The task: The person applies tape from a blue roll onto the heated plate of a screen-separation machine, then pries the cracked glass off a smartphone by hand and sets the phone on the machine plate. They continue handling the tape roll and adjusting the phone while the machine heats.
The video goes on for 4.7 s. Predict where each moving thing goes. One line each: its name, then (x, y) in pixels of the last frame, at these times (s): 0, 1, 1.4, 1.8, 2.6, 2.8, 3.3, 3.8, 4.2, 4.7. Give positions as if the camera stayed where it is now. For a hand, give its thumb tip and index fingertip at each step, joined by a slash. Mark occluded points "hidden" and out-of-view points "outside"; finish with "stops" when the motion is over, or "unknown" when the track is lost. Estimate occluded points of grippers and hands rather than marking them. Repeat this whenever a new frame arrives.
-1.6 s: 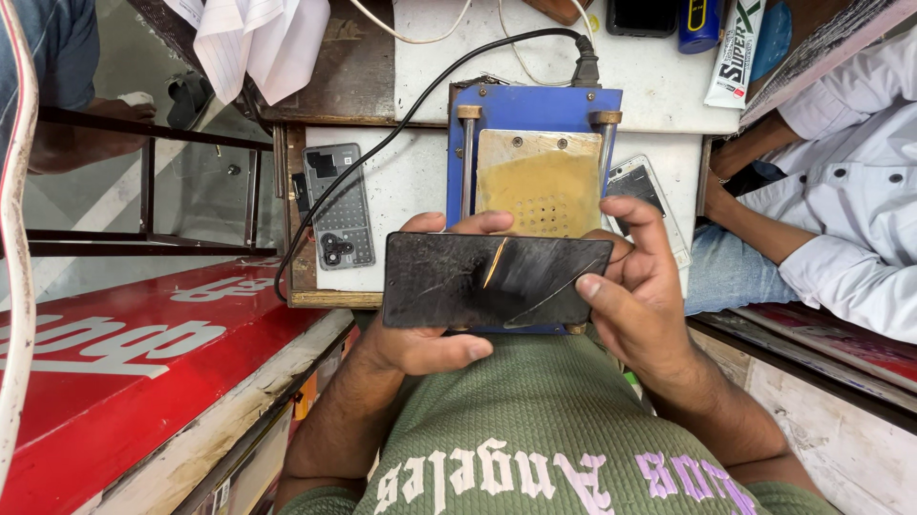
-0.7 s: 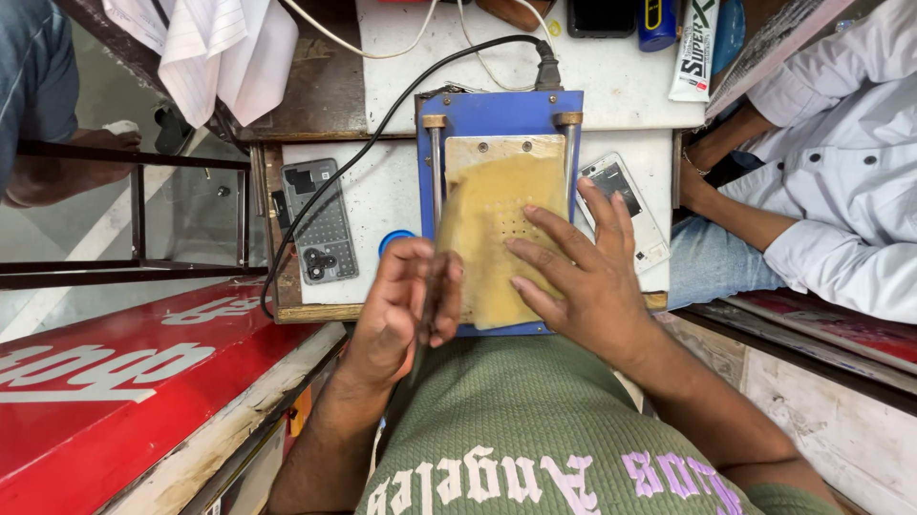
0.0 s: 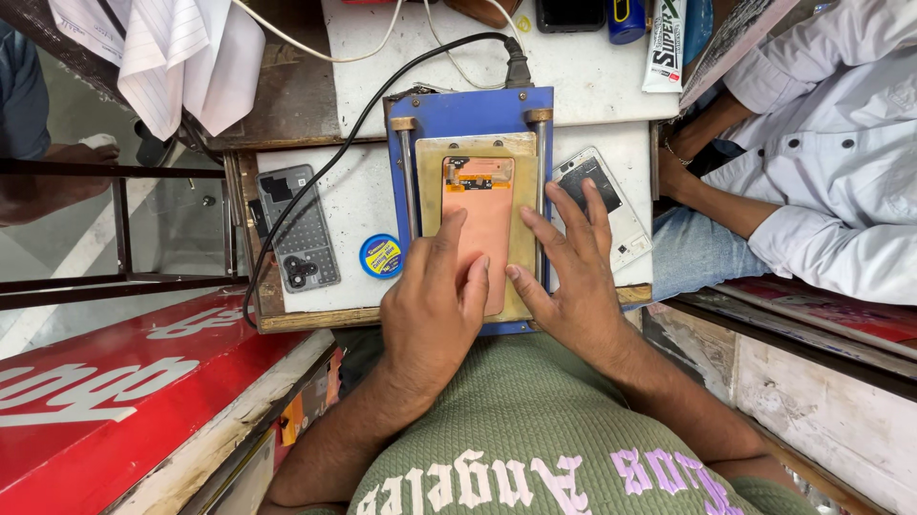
blue spool with yellow label: (381, 256) (381, 256) (381, 256) (381, 256) (386, 252) (379, 262) (405, 292) (446, 271) (426, 267) (295, 196)
left hand: (482, 264)/(455, 207) (499, 257)/(479, 196) (480, 262)/(458, 209) (438, 352)/(406, 296) (405, 267)/(368, 234) (390, 262)/(374, 244) (428, 313)/(432, 254) (448, 285)/(474, 195) (438, 283)/(458, 186) (312, 191)/(316, 166)
right hand: (510, 273)/(524, 212) (511, 274)/(529, 209) (495, 273)/(506, 209) (496, 274)/(494, 219) (514, 269)/(511, 242) (492, 296)/(489, 268) (516, 299)/(513, 304) (485, 257)/(481, 231) (629, 197)/(609, 198) (582, 185)/(614, 181)

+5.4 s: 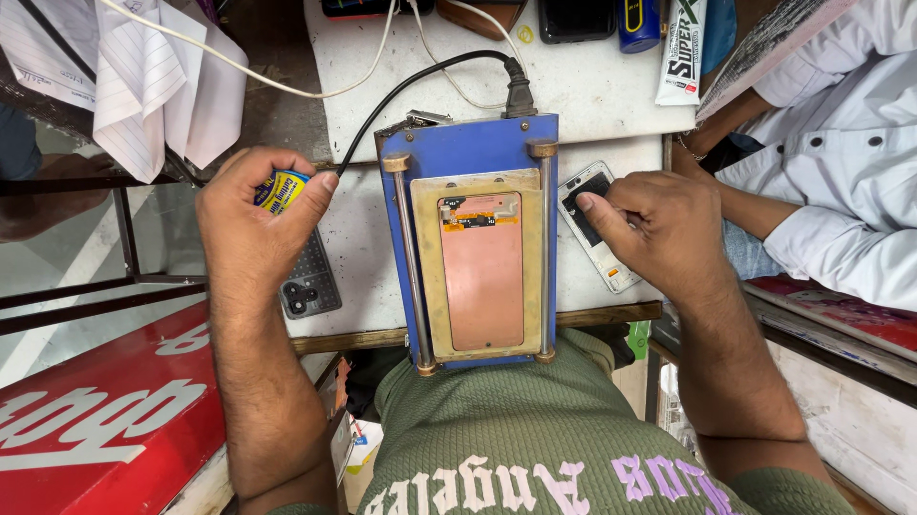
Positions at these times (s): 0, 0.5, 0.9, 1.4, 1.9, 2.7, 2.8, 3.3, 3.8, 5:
blue spool with yellow label: (284, 192) (270, 186) (267, 194) (272, 204) (305, 186) (261, 203) (235, 224) (321, 242) (345, 269) (226, 335)
left hand: (331, 179)/(306, 174) (320, 173)/(296, 172) (312, 181)/(291, 179) (315, 193)/(299, 193) (345, 178)/(324, 173) (303, 187)/(286, 187) (274, 197)/(259, 201) (350, 228)/(348, 225) (359, 253)/(365, 246) (214, 303)/(223, 300)
right hand: (583, 202)/(613, 215) (572, 215)/(601, 230) (574, 225)/(611, 245) (584, 233)/(620, 255) (596, 269)/(641, 301) (578, 260)/(614, 292) (561, 243)/(593, 273) (643, 246)/(679, 276) (691, 253)/(731, 280) (601, 229)/(651, 239)

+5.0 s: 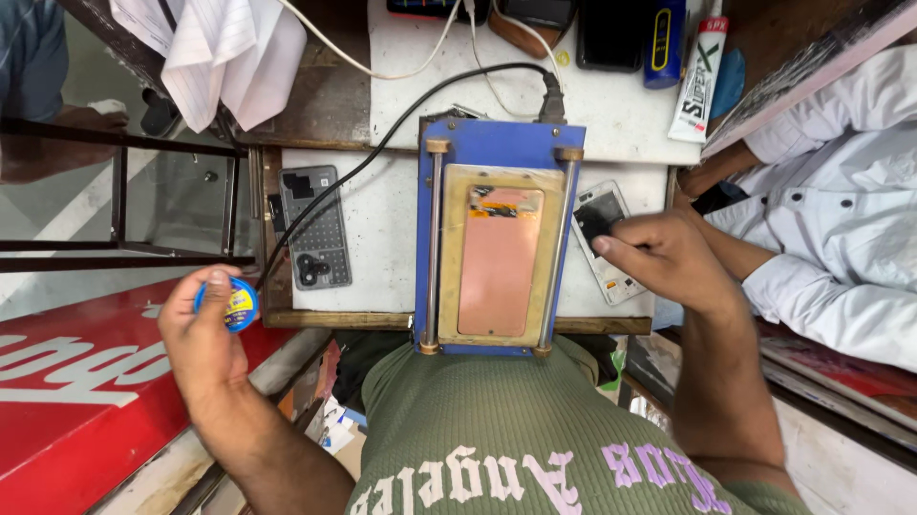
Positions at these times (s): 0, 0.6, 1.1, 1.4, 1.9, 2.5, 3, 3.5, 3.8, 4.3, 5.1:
blue spool with yellow label: (229, 303) (284, 314) (382, 278) (306, 325) (323, 284) (222, 334) (390, 283) (235, 366) (348, 304) (283, 373) (322, 372)
left hand: (221, 270)/(230, 269) (283, 285)/(295, 283) (388, 261)/(397, 261) (307, 300)/(317, 294) (335, 265)/(338, 253) (210, 306)/(219, 304) (404, 269)/(406, 271) (223, 340)/(228, 335) (356, 281)/(363, 279) (288, 338)/(297, 345) (328, 342)/(339, 355)
right hand: (603, 249)/(647, 264) (672, 268)/(700, 293) (737, 337)/(761, 372) (811, 216)/(777, 258) (672, 293)/(715, 311) (614, 261)/(653, 284) (727, 359)/(736, 381) (614, 263)/(662, 282) (692, 346)/(713, 373) (654, 270)/(683, 292) (685, 304)/(700, 335)

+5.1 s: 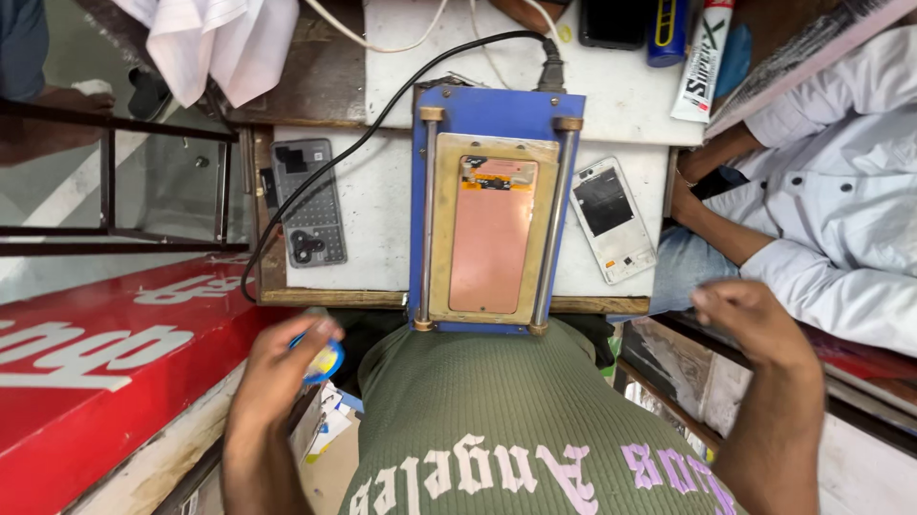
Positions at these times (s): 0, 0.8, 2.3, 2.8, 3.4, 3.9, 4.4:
blue spool with yellow label: (318, 358) (262, 316) (334, 379) (354, 339) (328, 427) (355, 394) (333, 419)
left hand: (324, 327)/(335, 340) (262, 281)/(270, 284) (349, 345)/(360, 362) (368, 315)/(380, 319) (337, 400)/(352, 409) (361, 371)/(377, 362) (340, 396)/(355, 388)
right hand: (684, 288)/(698, 319) (601, 278)/(625, 284) (648, 299)/(666, 324) (620, 377)/(656, 394) (645, 311)/(678, 334) (684, 325)/(715, 355) (678, 321)/(715, 340)

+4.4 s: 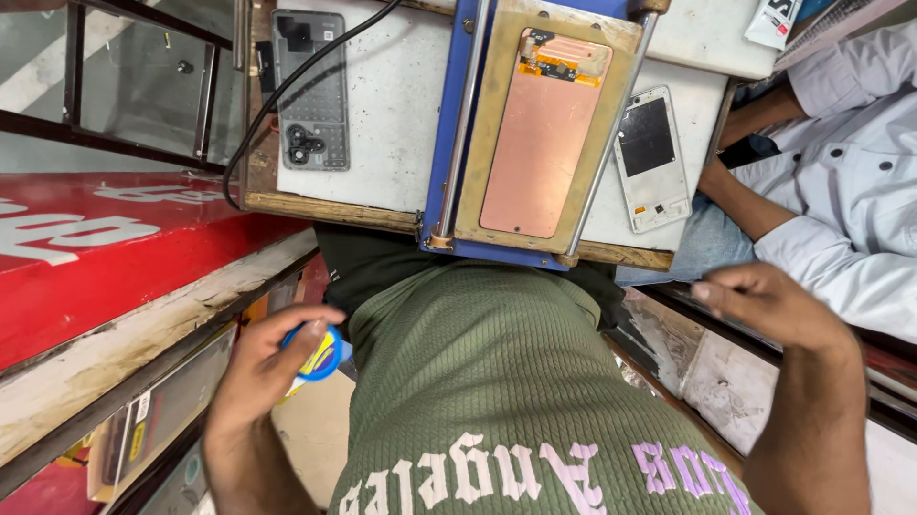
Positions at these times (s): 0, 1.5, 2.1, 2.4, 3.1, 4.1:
blue spool with yellow label: (314, 351) (336, 401) (369, 352) (323, 392) (351, 364) (411, 313)
left hand: (324, 327)/(341, 321) (359, 390)/(381, 374) (393, 340)/(417, 321) (348, 379)/(372, 357) (382, 350)/(408, 326) (434, 309)/(458, 274)
right hand: (693, 290)/(728, 313) (713, 272)/(729, 300) (726, 320)/(739, 345) (707, 302)/(739, 325) (737, 311)/(757, 340) (751, 363)/(768, 395)

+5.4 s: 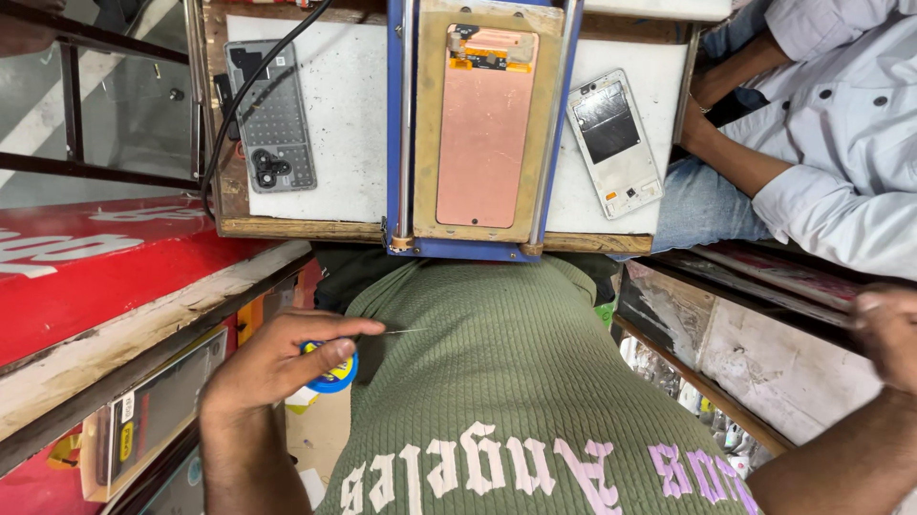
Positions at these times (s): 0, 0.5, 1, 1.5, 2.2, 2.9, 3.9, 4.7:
blue spool with yellow label: (330, 363) (384, 270) hidden hidden hidden hidden (287, 47) (275, 48)
left hand: (351, 354)/(375, 332) (398, 256)/(406, 238) (444, 146)/(446, 132) (545, 304)/(556, 292) (395, 218)/(391, 223) (494, 221)/(510, 194) (342, 39)/(319, 30) (327, 41)/(307, 29)
right hand: (834, 284)/(830, 312) (886, 295)/(868, 317) (872, 251)/(819, 245) (571, 310)/(575, 300) (864, 247)/(876, 224) (530, 218)/(526, 211) (604, 93)/(639, 104) (589, 127)/(629, 146)

